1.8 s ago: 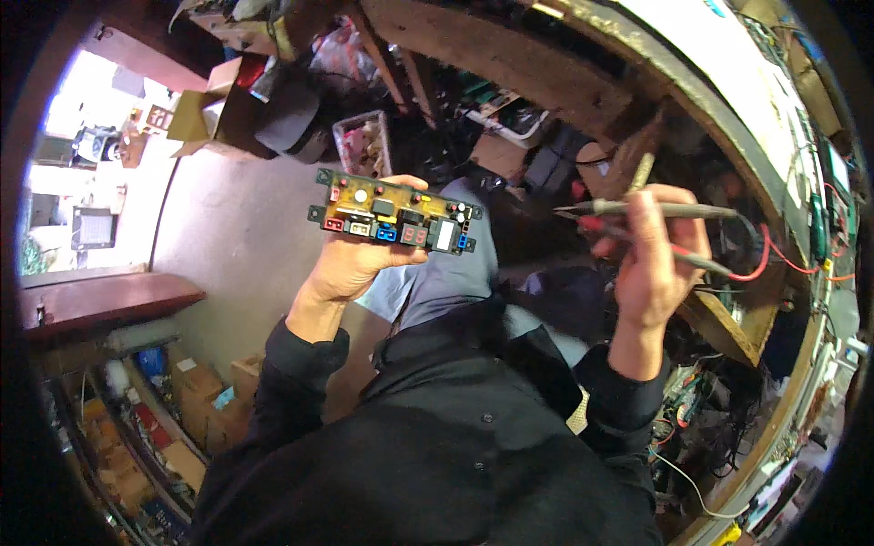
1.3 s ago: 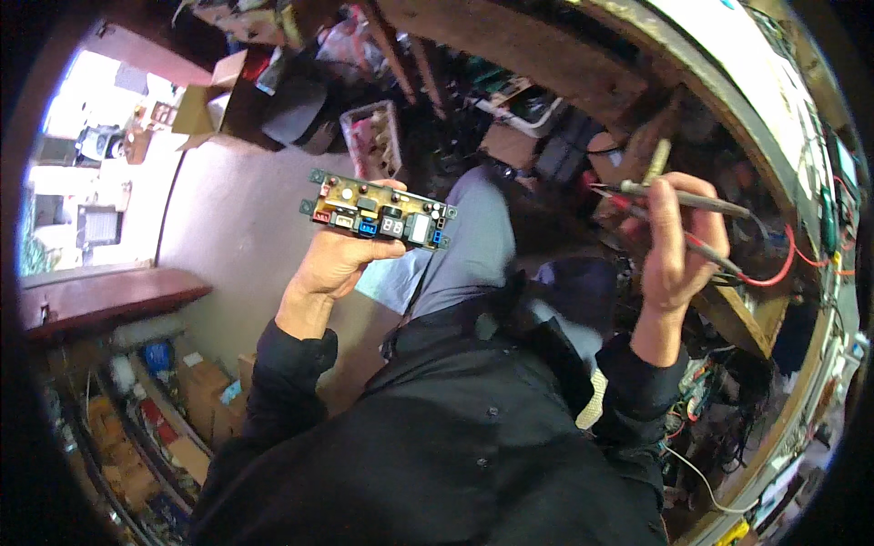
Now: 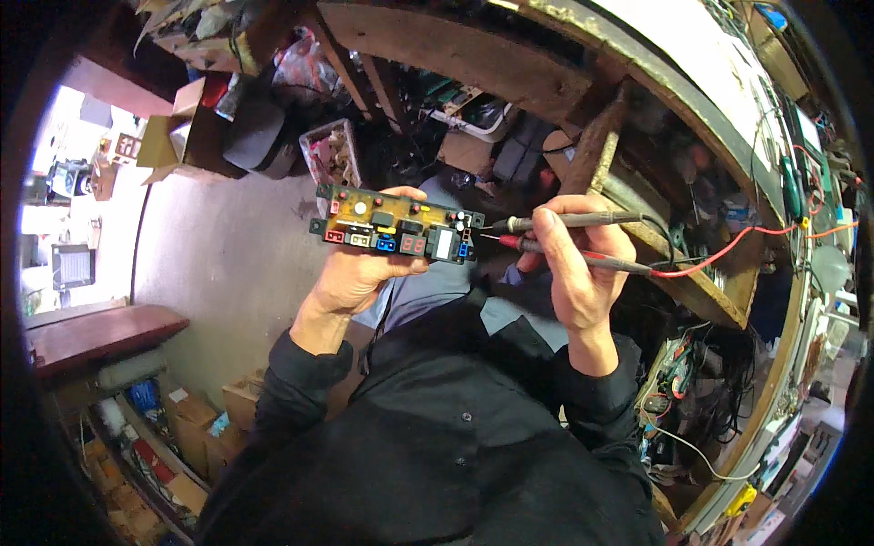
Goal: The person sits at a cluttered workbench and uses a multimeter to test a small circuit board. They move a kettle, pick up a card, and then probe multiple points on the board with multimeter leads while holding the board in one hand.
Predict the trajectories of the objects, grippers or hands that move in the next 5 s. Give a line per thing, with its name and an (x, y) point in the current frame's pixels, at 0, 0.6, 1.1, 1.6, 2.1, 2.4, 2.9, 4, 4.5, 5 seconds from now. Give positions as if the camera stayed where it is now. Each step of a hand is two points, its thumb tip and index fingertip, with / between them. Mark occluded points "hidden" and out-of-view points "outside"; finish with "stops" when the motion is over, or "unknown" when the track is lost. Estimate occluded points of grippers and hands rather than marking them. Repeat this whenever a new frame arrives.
small circuit board: (397, 225) (411, 224) (406, 220) (398, 218) (416, 199) (422, 199) (431, 202) (447, 193) (480, 211) (492, 222)
red and black multimeter probes: (567, 238) (556, 247) (534, 237) (527, 233) (569, 239) (567, 238) (565, 238) (577, 225) (579, 220) (565, 218)
left hand: (430, 267)/(419, 195) (445, 269)/(433, 198) (436, 263)/(423, 192) (433, 254)/(418, 184) (451, 237)/(436, 168) (456, 238)/(441, 170) (462, 241)/(448, 175) (480, 230)/(469, 164) (503, 266)/(512, 193) (518, 281)/(523, 216)
right hand: (540, 215)/(539, 213) (519, 223)/(524, 223) (498, 220)/(512, 220) (504, 214)/(510, 214) (538, 211)/(538, 208) (530, 213)/(533, 210) (530, 210)/(535, 210) (547, 198)/(550, 200) (548, 195)/(551, 187) (532, 190)/(536, 186)

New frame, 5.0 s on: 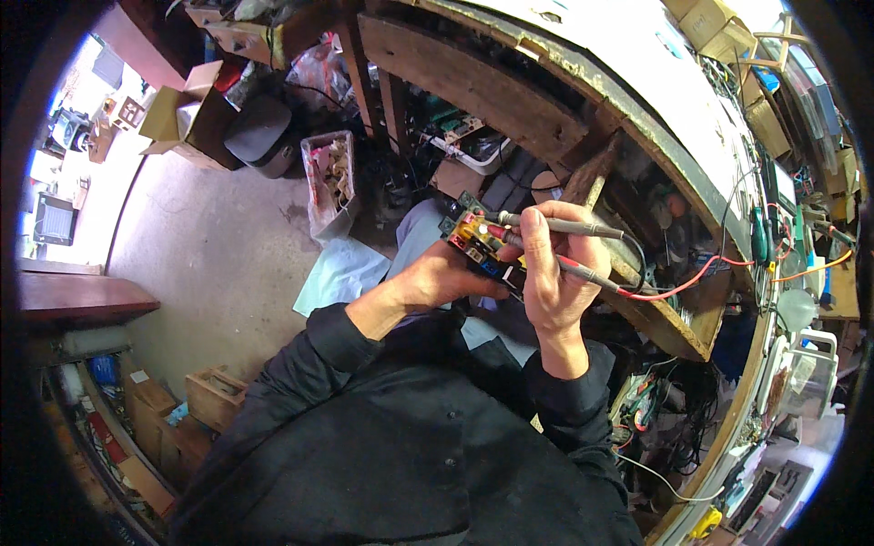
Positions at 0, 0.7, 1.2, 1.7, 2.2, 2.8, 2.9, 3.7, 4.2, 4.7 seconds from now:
small circuit board: (485, 243) (481, 242) (448, 235) (478, 241) (482, 239) (478, 234) (476, 234) (477, 235) (470, 234) (468, 237)
red and black multimeter probes: (554, 242) (551, 259) (530, 245) (542, 259) (549, 250) (542, 256) (537, 258) (537, 264) (544, 268) (532, 279)
left hand: (503, 298)/(512, 241) (504, 300)/(511, 247) (484, 283)/(486, 231) (511, 296)/(510, 252) (509, 294)/(510, 244) (504, 292)/(507, 254) (505, 292)/(507, 254) (505, 295)/(510, 254) (499, 285)/(507, 241) (500, 287)/(506, 231)
right hand: (529, 215)/(532, 212) (517, 228)/(523, 227) (505, 215)/(511, 213) (516, 232)/(522, 224) (520, 222)/(525, 219) (509, 232)/(513, 228) (506, 234)/(508, 231) (508, 241)/(510, 238) (510, 244)/(514, 238) (498, 256)/(502, 252)

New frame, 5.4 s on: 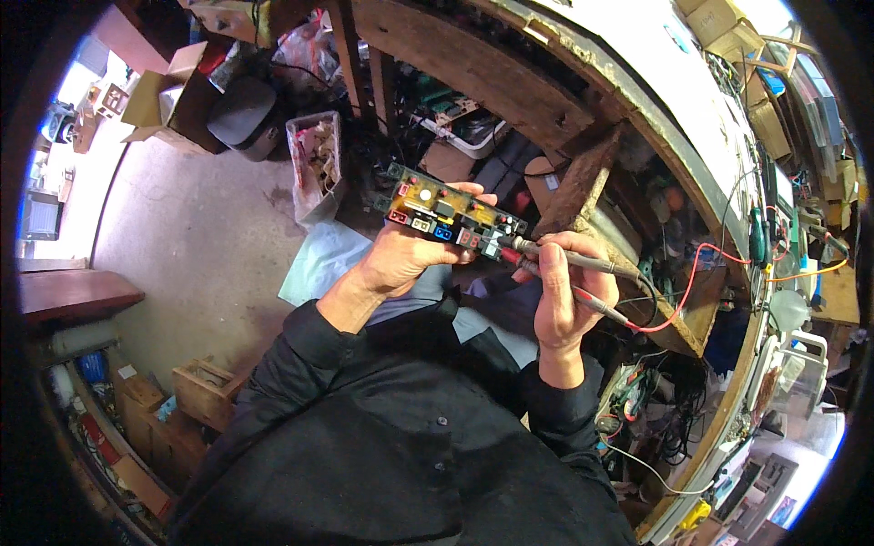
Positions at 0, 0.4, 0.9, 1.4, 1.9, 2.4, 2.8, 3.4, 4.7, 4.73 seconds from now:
small circuit board: (451, 216) (449, 214) (448, 210) (459, 207) (450, 212) (437, 212) (432, 210) (441, 207) (352, 153) (348, 158)
red and black multimeter probes: (571, 274) (574, 258) (576, 263) (545, 265) (537, 273) (517, 251) (515, 240) (508, 242) (711, 270) (709, 271)
left hand: (470, 258)/(480, 190) (466, 260)/(473, 190) (468, 253)/(471, 190) (483, 257)/(492, 200) (467, 240)/(475, 199) (461, 258)/(467, 205) (460, 252)/(464, 205) (464, 268)/(471, 225) (337, 157)/(368, 149) (330, 161)/(362, 154)
right hand: (548, 247)/(548, 239) (553, 231)/(556, 222) (555, 235)/(554, 224) (512, 236)/(516, 232) (495, 240)/(501, 235) (483, 233)/(496, 224) (485, 224)/(489, 217) (478, 231)/(485, 224) (701, 261)/(694, 274) (700, 266)/(694, 277)

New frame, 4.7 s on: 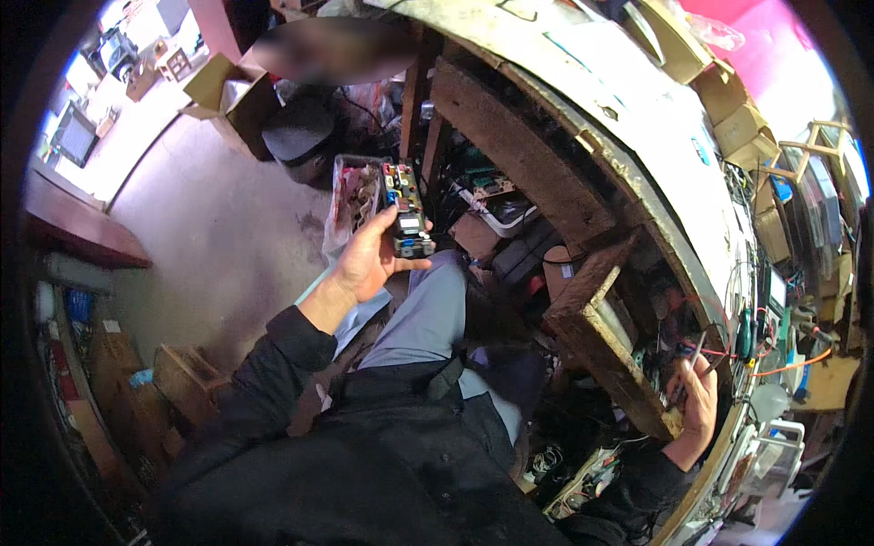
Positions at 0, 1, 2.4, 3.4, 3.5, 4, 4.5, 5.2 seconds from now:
small circuit board: (406, 209) (378, 236) (464, 166) hidden hidden hidden hidden hidden
left hand: (390, 207)/(417, 209) (381, 243)/(383, 243) (471, 162)/(466, 167) (472, 162)/(467, 162) (454, 192)/(450, 191) (339, 376)/(341, 379) (345, 377)/(350, 381) (345, 377)/(348, 365)
right hand: (688, 359)/(681, 369) (684, 388)/(686, 396) (563, 270)/(573, 271) (569, 267)/(576, 268) (569, 265)/(577, 265) (574, 256)/(582, 258) (587, 247)/(595, 248) (589, 244)/(598, 247)

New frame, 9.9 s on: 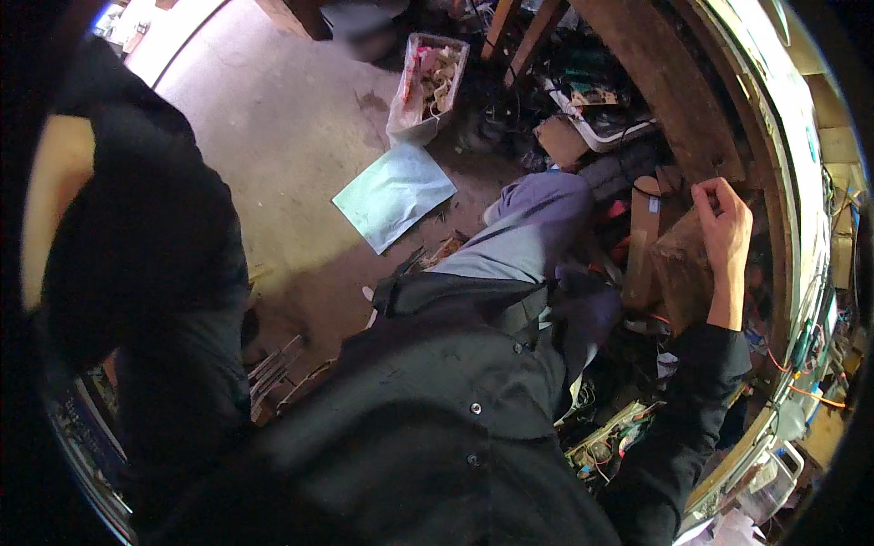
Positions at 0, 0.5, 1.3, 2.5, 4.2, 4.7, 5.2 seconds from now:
small dark component with white cable: hidden hidden hidden hidden (489, 97) (482, 97) (479, 115)
right hand: (698, 187)/(703, 189) (695, 187)/(701, 190) (694, 188)/(699, 191) (724, 199)/(727, 204) unknown

